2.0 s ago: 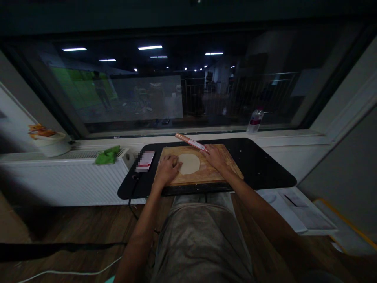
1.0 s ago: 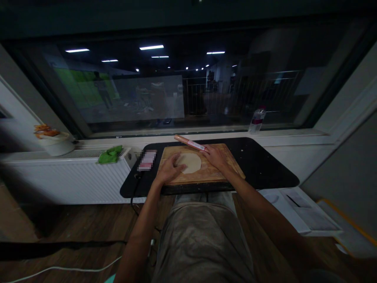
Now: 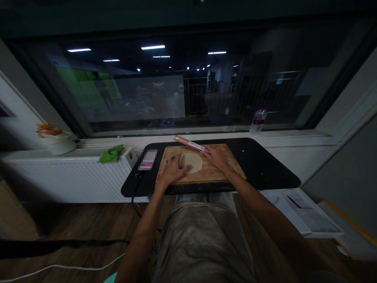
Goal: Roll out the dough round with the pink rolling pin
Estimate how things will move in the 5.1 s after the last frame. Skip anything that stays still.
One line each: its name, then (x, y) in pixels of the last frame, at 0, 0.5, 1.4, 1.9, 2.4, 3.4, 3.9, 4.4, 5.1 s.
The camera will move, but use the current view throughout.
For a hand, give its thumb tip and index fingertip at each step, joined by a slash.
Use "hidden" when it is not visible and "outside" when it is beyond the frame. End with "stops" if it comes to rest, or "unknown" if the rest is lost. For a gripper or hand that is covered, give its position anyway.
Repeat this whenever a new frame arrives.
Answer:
left hand: (190, 166)/(183, 154) (192, 171)/(186, 155) (186, 174)/(191, 163) (185, 174)/(191, 164) (180, 167)/(183, 159) (206, 168)/(196, 157) (194, 173)/(194, 159) (192, 163)/(194, 165) (197, 171)/(199, 163)

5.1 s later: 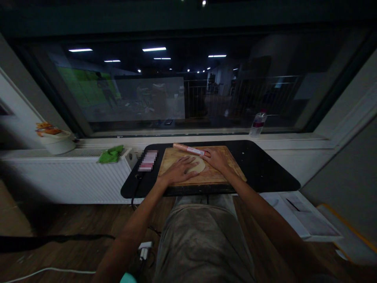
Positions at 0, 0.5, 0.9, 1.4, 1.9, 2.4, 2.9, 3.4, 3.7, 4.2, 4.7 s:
pink rolling pin: (196, 151) (197, 151) (196, 151) (197, 151) (197, 151) (197, 150) (194, 157) (195, 160) (195, 164) (196, 164) (195, 160)
left hand: (198, 173)/(199, 165) (196, 170)/(197, 161) (195, 170)/(195, 161) (197, 168)/(199, 161) (201, 166)/(201, 157) (201, 166)/(201, 158) (182, 153)/(183, 152) (182, 158)/(183, 154) (183, 162)/(183, 158) (186, 160)/(186, 161) (184, 156)/(184, 157)
right hand: (200, 155)/(201, 151) (200, 155)/(201, 151) (200, 155)/(201, 151) (201, 155)/(202, 152) (199, 155)/(200, 151) (201, 155)/(201, 152) (199, 157)/(197, 155) (206, 154)/(204, 156) (204, 159)/(205, 161) (204, 158)/(203, 159) (203, 152)/(203, 153)

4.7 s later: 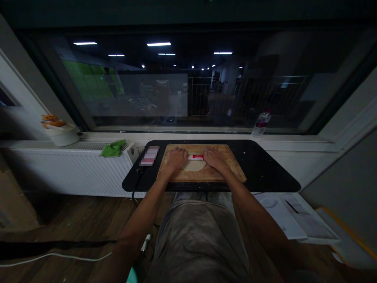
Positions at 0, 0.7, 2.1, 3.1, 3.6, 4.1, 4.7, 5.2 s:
pink rolling pin: (196, 157) (196, 166) stops
left hand: (186, 153)/(185, 154) (184, 164)/(187, 161) (185, 166)/(188, 161) (183, 169)/(188, 163) (186, 165)/(188, 160) stops
right hand: (204, 150)/(204, 150) (210, 159)/(210, 160) (209, 159)/(207, 161) (211, 166)/(207, 163) (210, 160)/(207, 160) (210, 169)/(207, 166) (210, 161)/(207, 161) (209, 159)/(206, 160)

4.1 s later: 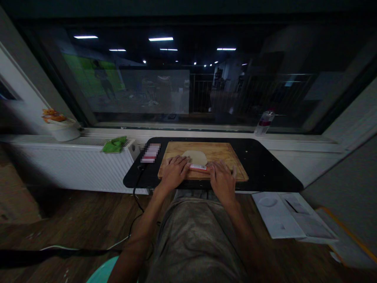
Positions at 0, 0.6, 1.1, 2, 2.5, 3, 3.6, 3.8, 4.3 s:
right hand: (212, 167)/(208, 164) (211, 160)/(209, 159) (211, 158)/(208, 159) (209, 160)/(207, 161) (206, 165)/(205, 157) (205, 170)/(206, 162) (202, 167)/(204, 158) (203, 172)/(205, 162) (203, 167)/(204, 158)

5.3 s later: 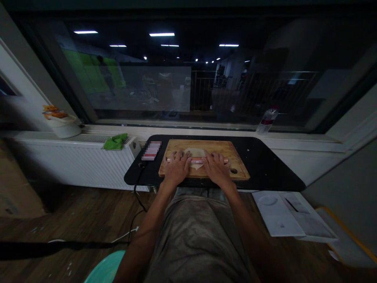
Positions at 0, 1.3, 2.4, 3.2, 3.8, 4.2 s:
pink rolling pin: (197, 160) (196, 150) (197, 142) stops
left hand: (189, 159)/(189, 153) (185, 153)/(186, 149) (195, 163)/(193, 153) (191, 161)/(193, 150) (189, 159)/(189, 150) (195, 165)/(191, 151)
right hand: (204, 158)/(204, 151) (202, 152)/(200, 147) (204, 146)/(204, 144) (204, 146)/(204, 143) (206, 146)/(207, 145) (204, 146)/(205, 147)

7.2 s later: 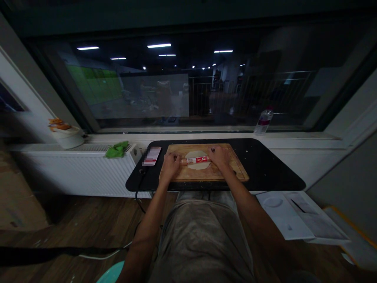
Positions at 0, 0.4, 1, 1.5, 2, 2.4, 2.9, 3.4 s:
pink rolling pin: (196, 160) (197, 161) (197, 166) stops
left hand: (179, 154)/(179, 159) (177, 158)/(180, 155) (176, 162)/(182, 159) (181, 158)/(182, 157) stops
right hand: (210, 149)/(211, 151) (213, 153)/(213, 156) (216, 160)/(216, 162) (214, 156)/(214, 159) (213, 160)/(214, 163) (213, 156)/(214, 159) (215, 158)/(214, 161) (214, 156)/(214, 158)

